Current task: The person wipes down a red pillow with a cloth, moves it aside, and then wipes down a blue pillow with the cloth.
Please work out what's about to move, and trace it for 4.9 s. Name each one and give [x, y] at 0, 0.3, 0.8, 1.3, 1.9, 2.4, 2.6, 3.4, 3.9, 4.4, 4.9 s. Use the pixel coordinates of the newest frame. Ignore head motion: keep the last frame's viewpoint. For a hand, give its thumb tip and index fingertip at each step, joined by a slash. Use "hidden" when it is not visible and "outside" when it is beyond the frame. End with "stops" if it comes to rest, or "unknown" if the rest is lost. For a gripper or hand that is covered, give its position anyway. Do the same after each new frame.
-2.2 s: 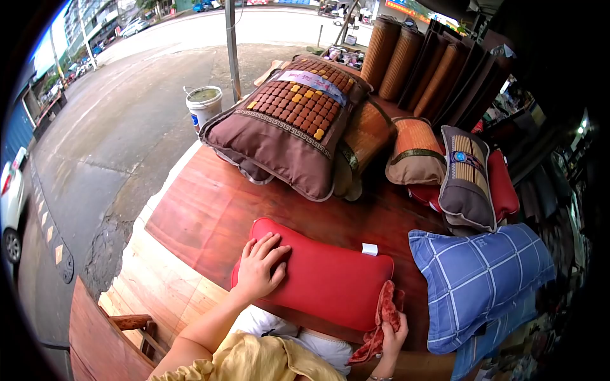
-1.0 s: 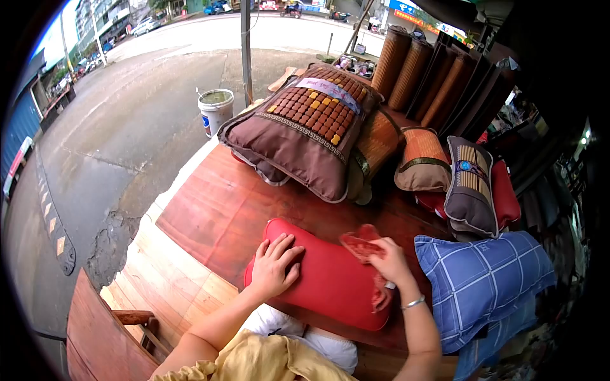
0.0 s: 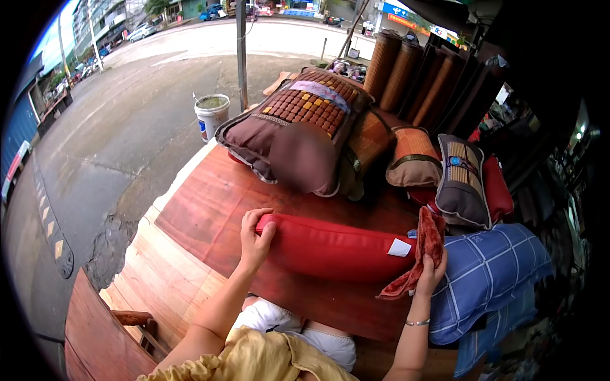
red rectangular pillow: [337, 250] [333, 249] [350, 251] [337, 249] [335, 252] [365, 257] [347, 256] [339, 254] [341, 254] [334, 253] [305, 249]
rust-red plush cloth: [426, 246] [403, 233] [302, 217] [398, 225] [384, 233] [317, 230] [303, 229] [421, 252] [419, 252] [386, 241] [345, 232]
left hand: [271, 223]/[269, 212] [272, 221]/[272, 211] [264, 224]/[263, 215] [264, 223]/[267, 213] [264, 225]/[265, 214] [261, 226]/[261, 216] [255, 229]/[257, 219] [262, 228]/[264, 217] [262, 228]/[264, 218] [262, 227]/[262, 216] [266, 230]/[267, 220]
right hand: [427, 254]/[433, 242] [408, 250]/[412, 236] [283, 243]/[283, 226] [389, 246]/[392, 232] [373, 257]/[378, 241] [288, 252]/[294, 235] [273, 254]/[278, 235] [414, 270]/[422, 256] [408, 272]/[416, 259] [371, 262]/[375, 249] [334, 260]/[337, 243]

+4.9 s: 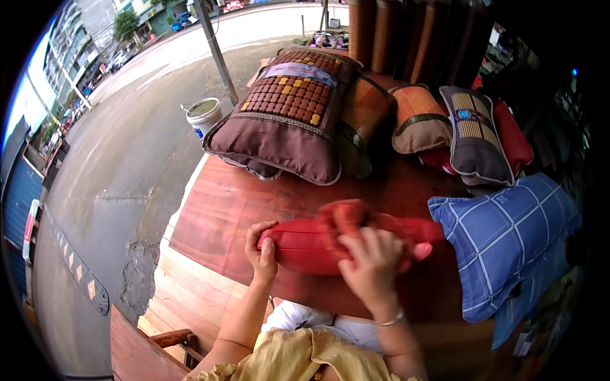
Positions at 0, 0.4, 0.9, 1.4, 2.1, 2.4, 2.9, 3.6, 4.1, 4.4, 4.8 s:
red rectangular pillow: [315, 248] [351, 246] [320, 247] [303, 246] [353, 248] [376, 245] [352, 248] [403, 241] [348, 247] [375, 245] [350, 248]
rust-red plush cloth: [353, 224] [405, 217] [357, 221] [347, 220] [424, 222] [305, 233] [425, 223] [330, 230] [402, 219] [304, 238] [437, 230]
right hand: [346, 256]/[345, 238] [397, 245]/[400, 228] [351, 253]/[349, 234] [331, 254]/[328, 236] [413, 248]/[418, 231] [281, 267]/[278, 247] [414, 252]/[419, 234] [321, 267]/[314, 246] [392, 251]/[393, 233] [293, 276]/[285, 257] [427, 259]/[435, 242]

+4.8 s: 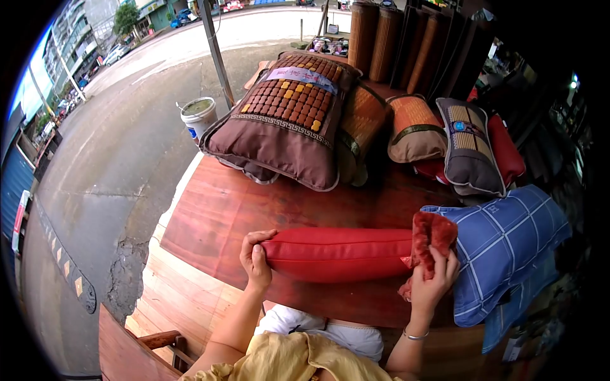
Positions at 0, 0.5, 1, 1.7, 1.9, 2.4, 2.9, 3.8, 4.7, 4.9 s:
red rectangular pillow: [347, 254] [354, 252] [346, 253] [347, 252] [347, 253] [346, 247] stops
rust-red plush cloth: [432, 238] [288, 243] [434, 234] [430, 256] [408, 280] [400, 273] [424, 238] [416, 244] [414, 216] [430, 224]
left hand: [257, 244]/[268, 235] [255, 239]/[262, 237] [254, 242]/[262, 233] [253, 239]/[265, 231] [253, 242]/[265, 234] [248, 249]/[258, 240] [239, 247]/[248, 238] [244, 250]/[252, 242] [247, 253]/[255, 245] [246, 255]/[255, 247]
right hand: [422, 265]/[430, 249] [268, 277]/[262, 258] [426, 261]/[434, 243] [436, 255]/[438, 239] [425, 255]/[426, 242] [419, 247]/[419, 235] [434, 233]/[431, 219] [428, 231]/[421, 217] [420, 224]/[427, 215] [424, 226]/[422, 220]

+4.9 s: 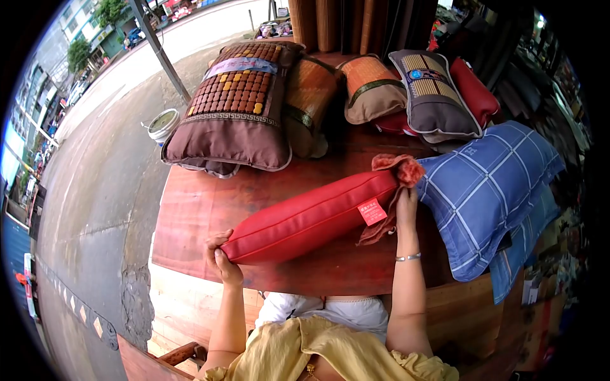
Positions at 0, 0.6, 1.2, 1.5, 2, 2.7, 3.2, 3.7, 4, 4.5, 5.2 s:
red rectangular pillow: [311, 218] [311, 218] [260, 233] [283, 230] [353, 197] [292, 219] [322, 225] [287, 233] [336, 222] [308, 227] [266, 237]
rust-red plush cloth: [402, 179] [403, 176] [305, 196] [324, 189] [282, 202] [339, 176] [237, 229] [343, 203] [271, 216] [362, 198] [315, 207]
left hand: [217, 249]/[224, 240] [216, 248]/[224, 239] [216, 248]/[223, 238] [217, 251]/[224, 240] [217, 246]/[222, 235] [216, 240]/[224, 230] [230, 225]/[229, 218] [217, 243]/[224, 233] [223, 232]/[229, 231] [221, 227]/[227, 232] [218, 232]/[227, 235]
right hand: [396, 182]/[392, 177] [403, 176]/[395, 176] [276, 239]/[282, 232] [326, 219]/[331, 210] [255, 241]/[243, 225] [337, 202]/[332, 189] [237, 261]/[232, 253] [335, 236]/[323, 216] [245, 257]/[240, 242] [372, 225]/[370, 218] [320, 240]/[306, 228]

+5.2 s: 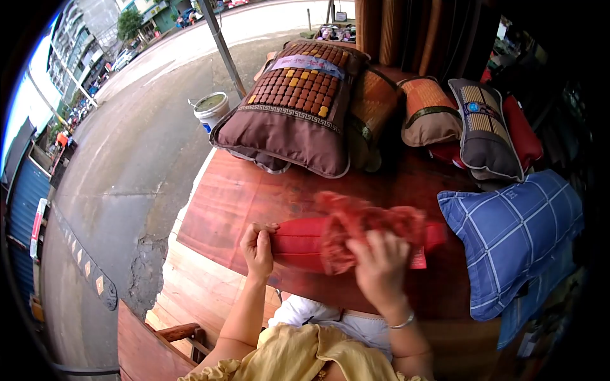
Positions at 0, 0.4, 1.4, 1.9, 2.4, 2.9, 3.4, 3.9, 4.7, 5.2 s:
red rectangular pillow: [310, 243] [332, 242] [354, 243] [357, 245] [356, 247] [355, 268] [355, 277] [385, 265] [337, 247] [355, 270]
rust-red plush cloth: [367, 223] [401, 224] [436, 221] [425, 213] [422, 216] [422, 250] [415, 258] [332, 253] [389, 257] [431, 249]
left hand: [262, 228]/[270, 232] [262, 227]/[270, 230] [262, 229]/[270, 231] [260, 232]/[270, 235] [260, 233]/[269, 235] [262, 280]/[269, 280] [293, 320]/[294, 302] [299, 301]/[301, 285] [347, 283]/[351, 264] [322, 276]/[322, 258]
right hand: [364, 256]/[355, 242] [367, 250]/[366, 232] [445, 237]/[446, 224] [442, 232]/[439, 221] [438, 235]/[430, 226] [439, 269]/[437, 259] [418, 280]/[423, 269] [310, 286]/[313, 278] [365, 276]/[367, 264] [427, 271]/[431, 260]

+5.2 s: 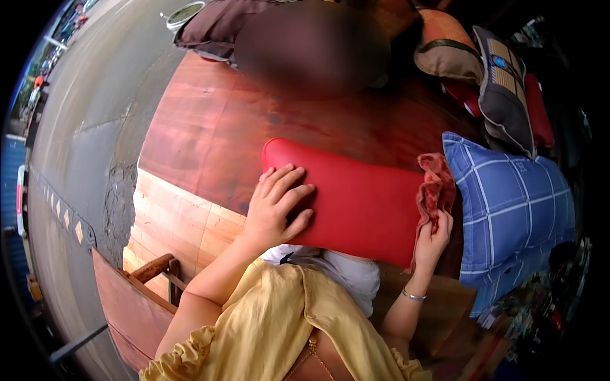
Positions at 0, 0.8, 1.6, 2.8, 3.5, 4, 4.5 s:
red rectangular pillow: [347, 205] [403, 199] [356, 211] [343, 209] [396, 189] [359, 209] [412, 192]
rust-red plush cloth: [434, 195] [338, 195] [298, 169] [283, 184] [323, 190] [300, 182] [354, 187]
left hand: [306, 211]/[308, 188] [323, 224]/[323, 172] [304, 154]/[301, 137] [265, 205]/[263, 187] [313, 228]/[311, 204] [296, 227]/[286, 206] [317, 194]/[305, 158]
right hand: [426, 219]/[432, 208] [410, 223]/[415, 208] [396, 220]/[414, 200] stops

